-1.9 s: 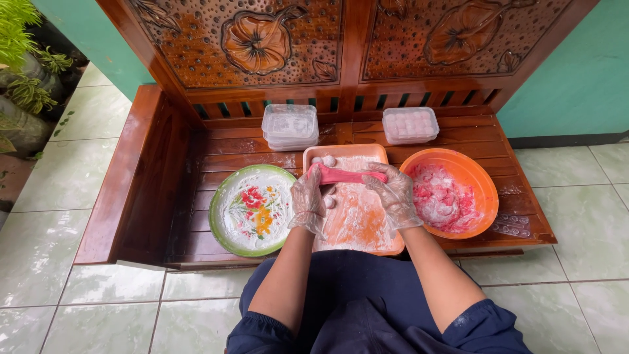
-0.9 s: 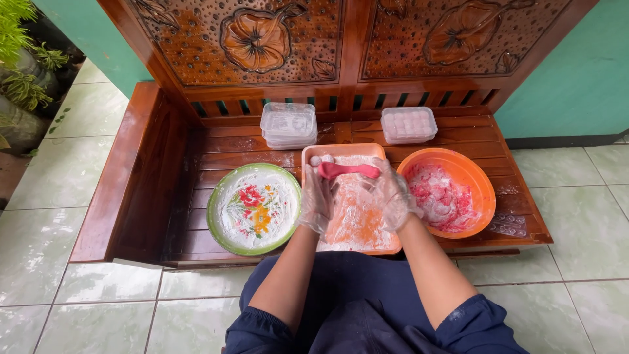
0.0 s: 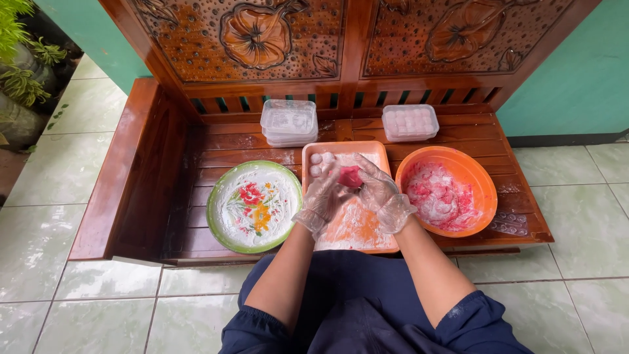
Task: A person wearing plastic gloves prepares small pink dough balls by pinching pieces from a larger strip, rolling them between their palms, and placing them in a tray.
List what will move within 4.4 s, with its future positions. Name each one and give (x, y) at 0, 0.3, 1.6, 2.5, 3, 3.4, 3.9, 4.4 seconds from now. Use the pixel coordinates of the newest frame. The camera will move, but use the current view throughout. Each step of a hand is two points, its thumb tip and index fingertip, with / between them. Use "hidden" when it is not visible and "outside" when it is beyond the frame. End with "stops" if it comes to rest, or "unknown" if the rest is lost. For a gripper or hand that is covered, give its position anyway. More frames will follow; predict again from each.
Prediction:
pink dough piece: (350, 176) (349, 176) (352, 173) (361, 169) (351, 164) (335, 171) (357, 175) (362, 170)
left hand: (341, 169)/(333, 161) (353, 180)/(343, 162) (338, 171)/(334, 170) (325, 168)/(325, 172) (341, 167)/(336, 161) (347, 172)/(329, 161) (357, 175)/(350, 166) (351, 172)/(349, 166)
right hand: (359, 170)/(357, 152) (354, 175)/(354, 158) (370, 168)/(375, 160) (393, 159)/(392, 155) (371, 165)/(374, 155) (348, 172)/(353, 155) (346, 178)/(367, 152) (360, 167)/(376, 151)

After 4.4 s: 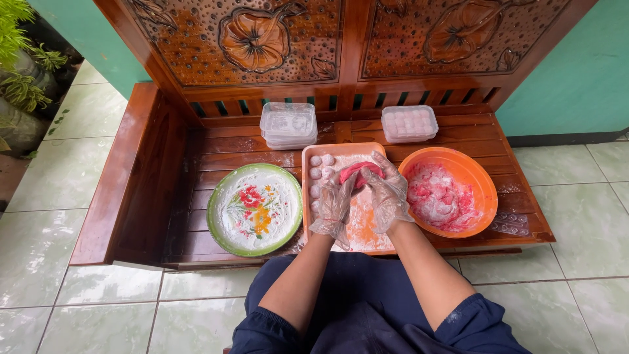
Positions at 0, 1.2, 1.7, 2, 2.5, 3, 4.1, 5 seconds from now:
pink dough piece: (361, 171) (357, 166) (355, 163) (357, 163) (346, 164) (351, 169) (348, 170) (352, 166)
left hand: (350, 173)/(348, 167) (318, 160)/(323, 161) (312, 166)/(319, 163) (316, 160)/(322, 160) (357, 175)/(338, 154) (348, 157)/(341, 153) (325, 163)/(322, 163) (304, 164)/(323, 165)
right hand: (359, 168)/(374, 152) (382, 160)/(388, 151) (391, 153)/(388, 148) (401, 149)/(389, 150) (375, 158)/(362, 149) (341, 177)/(362, 146) (368, 165)/(375, 160) (398, 154)/(388, 157)

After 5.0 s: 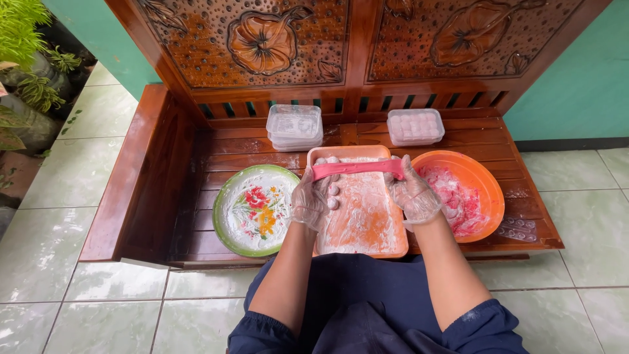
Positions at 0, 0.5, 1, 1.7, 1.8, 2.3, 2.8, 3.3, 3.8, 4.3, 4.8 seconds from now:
pink dough piece: (359, 167) (355, 173) (349, 174) (359, 172) (360, 171) (362, 168) (359, 164) (344, 168) (359, 177) (364, 176) (366, 173)
left hand: (311, 165)/(329, 166) (341, 170)/(338, 167) (346, 169)/(340, 165) (349, 173)/(338, 169) (344, 171)/(336, 168) (324, 165)/(328, 168) (297, 171)/(328, 163) (352, 174)/(337, 161) (353, 175)/(350, 169) (364, 178)/(362, 177) (350, 174)/(348, 170)
right hand: (405, 157)/(394, 159) (382, 158)/(369, 172) (360, 168)/(369, 155) (365, 175)/(382, 152) (369, 173)/(386, 150) (387, 165)/(399, 147) (411, 156)/(396, 156) (366, 171)/(368, 151) (344, 191)/(362, 154) (358, 182)/(369, 167) (374, 168)/(385, 159)

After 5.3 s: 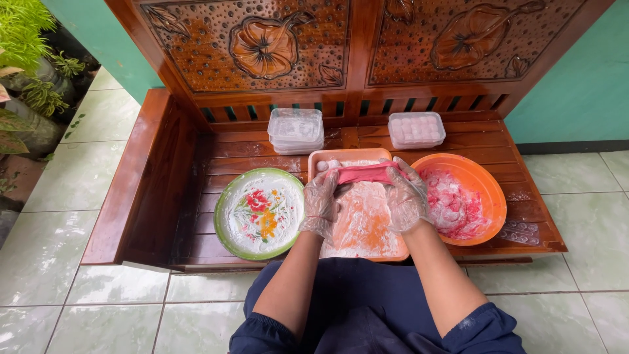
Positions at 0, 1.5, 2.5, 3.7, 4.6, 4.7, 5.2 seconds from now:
pink dough piece: (366, 174) (353, 173) (364, 187) (352, 178) (357, 173) (359, 171) (348, 175)
left hand: (338, 169)/(339, 168) (355, 179)/(348, 168) (349, 179)/(346, 186) (325, 171)/(323, 170) (310, 170)/(319, 171) (319, 169)/(322, 169) (362, 169)/(356, 170)
right hand: (387, 168)/(396, 158) (384, 176)/(371, 164) (353, 182)/(361, 171) (372, 174)/(379, 164) (403, 156)/(392, 158) (406, 156)/(392, 158) (362, 166)/(364, 155)

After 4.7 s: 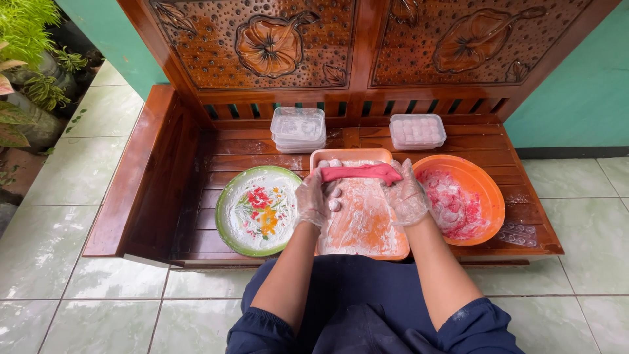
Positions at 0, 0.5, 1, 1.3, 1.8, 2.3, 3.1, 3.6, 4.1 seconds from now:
pink dough piece: (360, 172) (350, 175) (361, 174) (364, 176) (362, 171) (364, 171) (356, 171) (350, 173) (354, 186)
left hand: (321, 170)/(323, 169) (363, 170)/(357, 171) (356, 181)/(344, 164) (360, 179)/(350, 168) (345, 168)/(342, 171) (328, 169)/(329, 174) (345, 171)/(347, 172) (348, 175)/(337, 162) (358, 183)/(364, 178)
right hand: (406, 158)/(393, 160) (364, 167)/(366, 156) (355, 177)/(378, 157) (365, 176)/(381, 157) (383, 167)/(390, 154) (394, 162)/(397, 155) (368, 173)/(373, 154) (362, 178)/(382, 149) (358, 187)/(362, 169)

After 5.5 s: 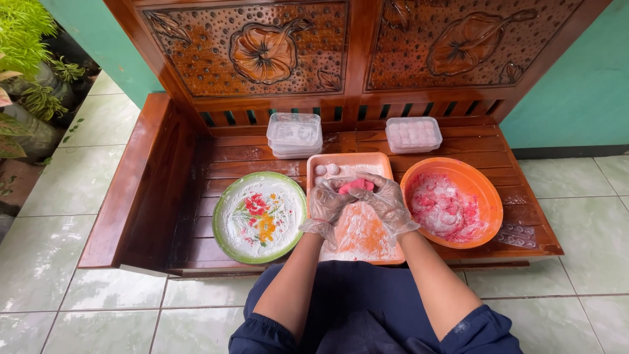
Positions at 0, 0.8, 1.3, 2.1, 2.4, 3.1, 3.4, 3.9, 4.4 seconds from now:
pink dough piece: (356, 186) (360, 180) (358, 178) (354, 167) (341, 171) (365, 180) (365, 178) stops
left hand: (358, 192)/(349, 178) (349, 181)/(342, 177) (332, 172)/(331, 174) (331, 173)/(337, 170) (351, 169)/(348, 166) (359, 181)/(350, 172) (354, 180)/(345, 175) (340, 172)/(338, 171) (328, 170)/(330, 173)
right hand: (353, 192)/(360, 172) (377, 174)/(383, 167) (386, 169)/(394, 160) (402, 162)/(382, 150) (344, 191)/(342, 167) (361, 183)/(377, 160) (367, 178)/(383, 159) (379, 172)/(392, 154) (394, 168)/(402, 155)

